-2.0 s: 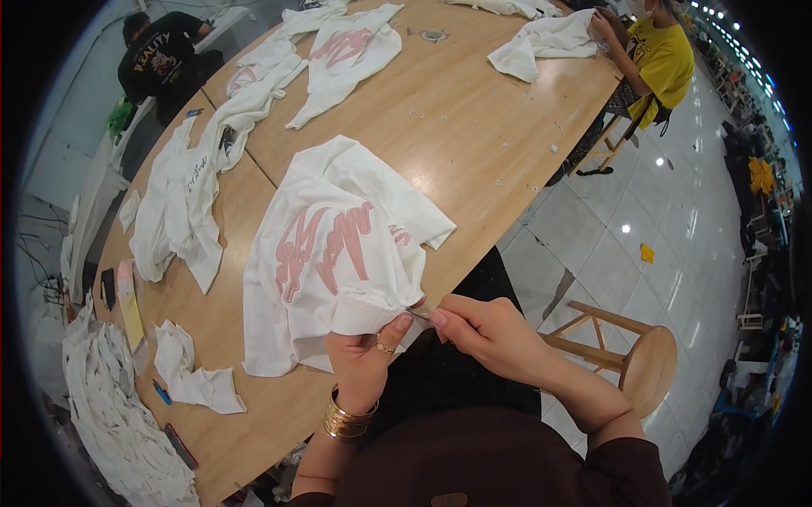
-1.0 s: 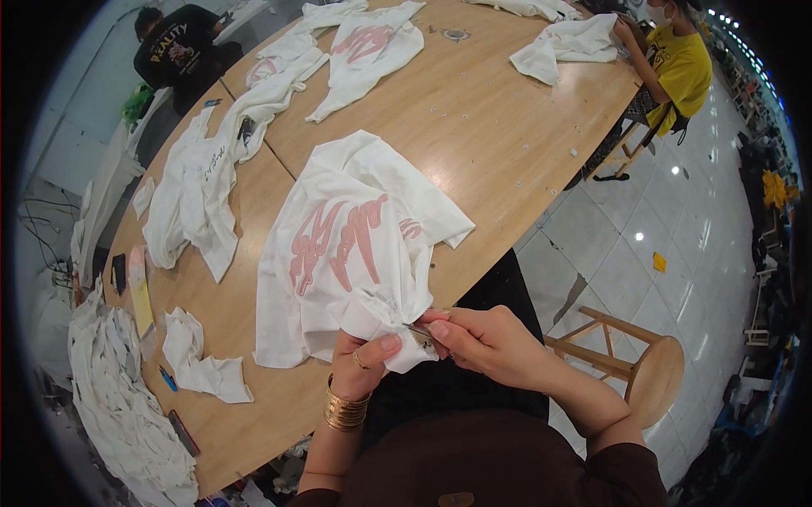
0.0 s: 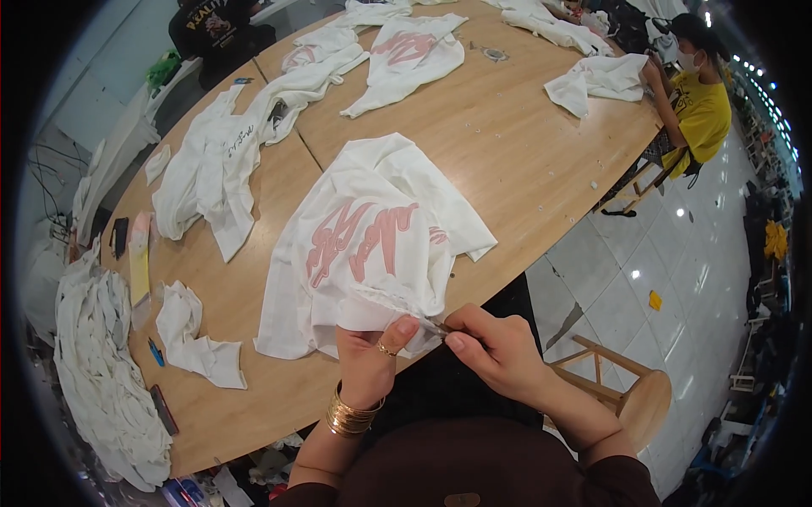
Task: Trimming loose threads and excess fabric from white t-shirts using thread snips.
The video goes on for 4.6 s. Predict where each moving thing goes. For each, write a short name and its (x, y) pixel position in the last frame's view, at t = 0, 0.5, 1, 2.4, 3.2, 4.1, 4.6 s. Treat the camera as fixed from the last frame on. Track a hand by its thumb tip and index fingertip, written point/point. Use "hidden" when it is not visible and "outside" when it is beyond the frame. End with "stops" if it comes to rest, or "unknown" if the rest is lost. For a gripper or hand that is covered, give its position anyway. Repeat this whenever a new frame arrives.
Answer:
blue-handled thread snips: (447, 332) (486, 324) (457, 315) (461, 332) (454, 312) (502, 295) (490, 278)
left hand: (413, 322)/(391, 287) (397, 320)/(374, 285) (414, 319)/(401, 291) unknown
right hand: (443, 344)/(455, 333) (443, 333)/(451, 312) (434, 325)/(442, 311) (462, 346)/(469, 333) (467, 310)/(464, 339) (469, 305)/(479, 290) (463, 299)/(468, 296)

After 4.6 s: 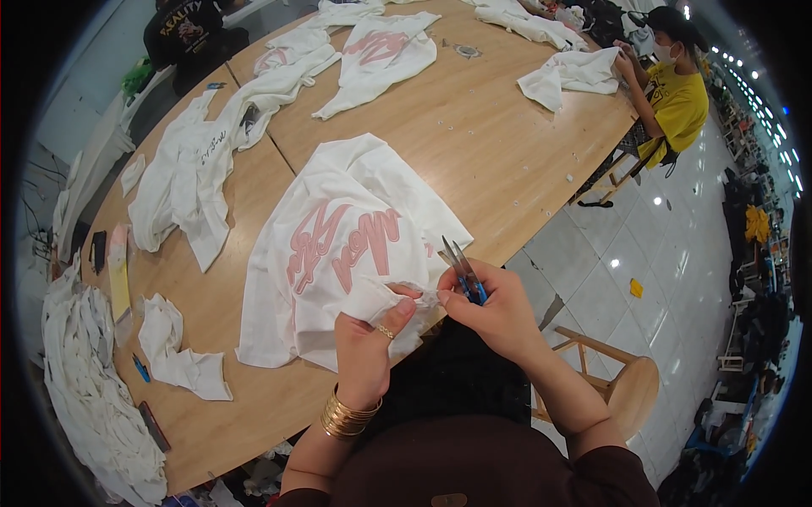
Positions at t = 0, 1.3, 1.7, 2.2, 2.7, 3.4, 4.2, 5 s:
white t-shirt with pink lettering: (350, 245) (252, 228) (263, 90) (305, 145) (358, 206) (345, 222) (358, 205) (347, 210)
blue-handled thread snips: (466, 276) (412, 67) (489, 103) (535, 133) (459, 172) (254, 191) (379, 244) (374, 235)
left hand: (406, 300)/(406, 284) (103, 227)/(106, 205) (108, 36)/(115, 34) (235, 276)/(204, 248) (351, 336)/(333, 325) (354, 343)/(343, 335) (300, 277)/(298, 281) (338, 324)/(323, 312)
right hand: (440, 299)/(444, 296) (370, 100)/(380, 80) outside (541, 132)/(529, 115) (444, 195)/(442, 181) (258, 206)/(268, 204) (367, 251)/(377, 246) (352, 242)/(359, 240)

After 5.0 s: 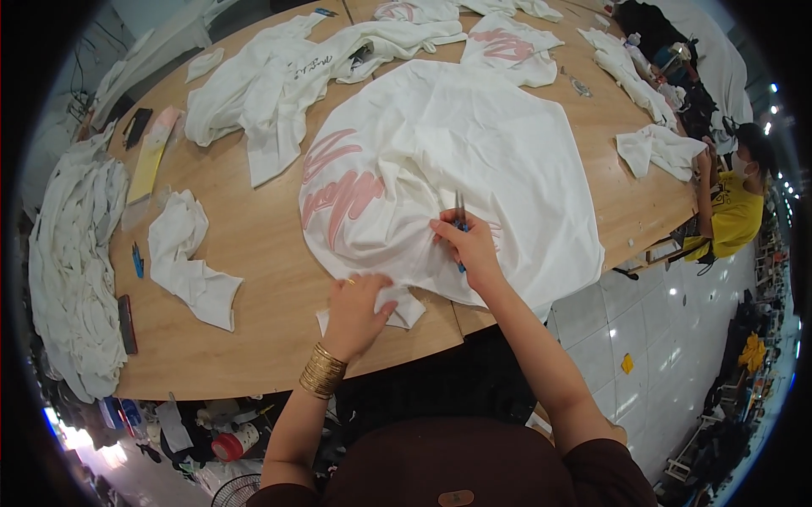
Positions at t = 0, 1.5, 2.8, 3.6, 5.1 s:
white t-shirt with pink lettering: (447, 188) (456, 206) (432, 221) (425, 221) (468, 207)
blue-handled thread snips: (461, 223) (515, 261) (469, 341) (505, 276) (556, 220)
left hand: (389, 295)/(380, 277) (285, 196)/(278, 188) (501, 192)/(495, 182) (396, 230)/(398, 220) (322, 205)/(306, 182)
right hand: (437, 221)/(443, 221) (515, 264)/(518, 233) (470, 346)/(473, 328) (486, 273)/(490, 260) (550, 210)/(549, 203)

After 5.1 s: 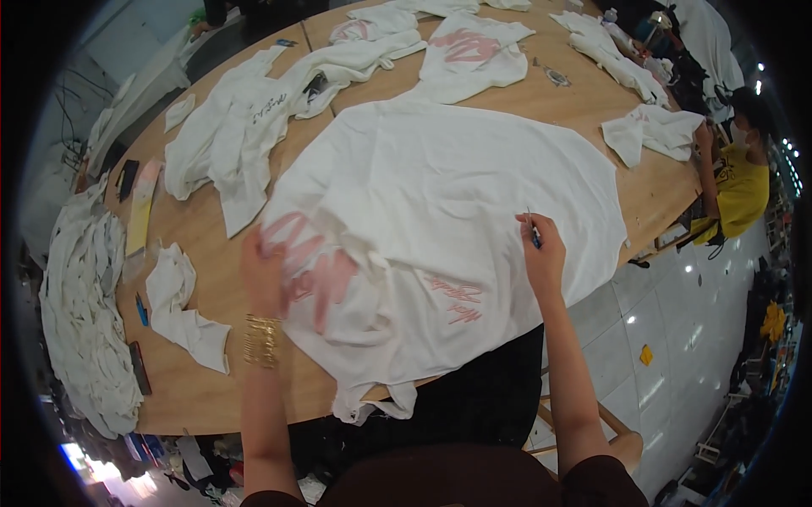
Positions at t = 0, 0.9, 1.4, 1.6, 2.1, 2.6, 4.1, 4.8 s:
white t-shirt with pink lettering: (431, 234) (457, 261) (472, 252) (480, 275) (469, 322) (382, 241) (427, 220) (417, 225)
blue-handled thread snips: (534, 233) (456, 238) (690, 78) (701, 106) (700, 54) hidden (450, 235) (453, 196)
left hand: (286, 251)/(270, 229) (355, 202)/(354, 178) (399, 230)/(392, 201) (395, 289)/(403, 254) (396, 346)/(403, 270) (208, 163)/(211, 169) (393, 236)/(392, 205) (391, 258)/(373, 213)
right hand: (526, 223)/(524, 215) (421, 253)/(423, 206) (671, 13)/(645, 34) (702, 42)/(673, 60) unknown

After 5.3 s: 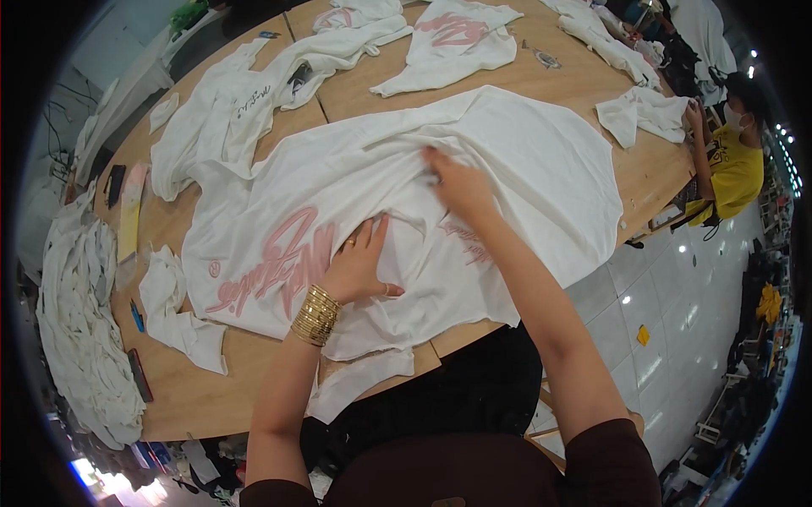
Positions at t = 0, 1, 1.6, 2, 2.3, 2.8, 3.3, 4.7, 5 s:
white t-shirt with pink lettering: (406, 215) (397, 223) (394, 226) (390, 223) (394, 224) (401, 225) (399, 233) (418, 238) (427, 236)
blue-handled thread snips: (431, 179) (447, 280) (425, 268) (435, 279) (455, 280) (410, 258) (460, 307) (452, 337) (475, 352)
left hand: (395, 296)/(384, 222) (371, 310)/(359, 256) (379, 312)/(350, 261) (391, 299)/(375, 251) (366, 290)/(362, 260) (385, 305)/(374, 257) (392, 343)/(389, 323) (425, 308)/(428, 310) (433, 313)/(428, 313)
right hand: (435, 186)/(423, 159) (451, 289)/(432, 252) (432, 278)/(415, 246) (445, 288)/(424, 254) (466, 287)/(443, 257) (426, 262)/(424, 248) (452, 310)/(452, 293) (436, 334)/(449, 333) (455, 353)/(466, 352)

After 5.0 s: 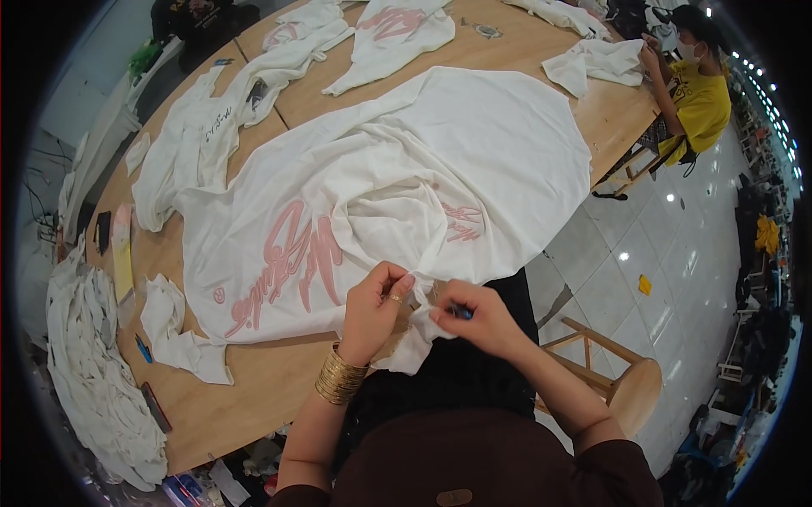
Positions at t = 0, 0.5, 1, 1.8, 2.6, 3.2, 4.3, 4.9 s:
white t-shirt with pink lettering: (387, 207) (392, 205) (397, 205) (400, 203) (406, 205) stops
blue-handled thread snips: (457, 309) (461, 296) (487, 265) (446, 295) (489, 273) (506, 282) (470, 303) (491, 295)
left hand: (408, 278)/(403, 281) (409, 282)/(406, 286) (409, 277)/(411, 282) (423, 282)/(425, 285) (434, 283)/(435, 287) (436, 275)/(437, 283) (443, 280)/(445, 286) (441, 281)/(443, 286)
right hand: (436, 313)/(448, 312) (449, 306)/(458, 292) (473, 270)/(479, 251) (454, 306)/(437, 318) (479, 291)/(477, 296) (484, 284)/(492, 277) (482, 307)/(468, 328) (491, 301)/(482, 314)

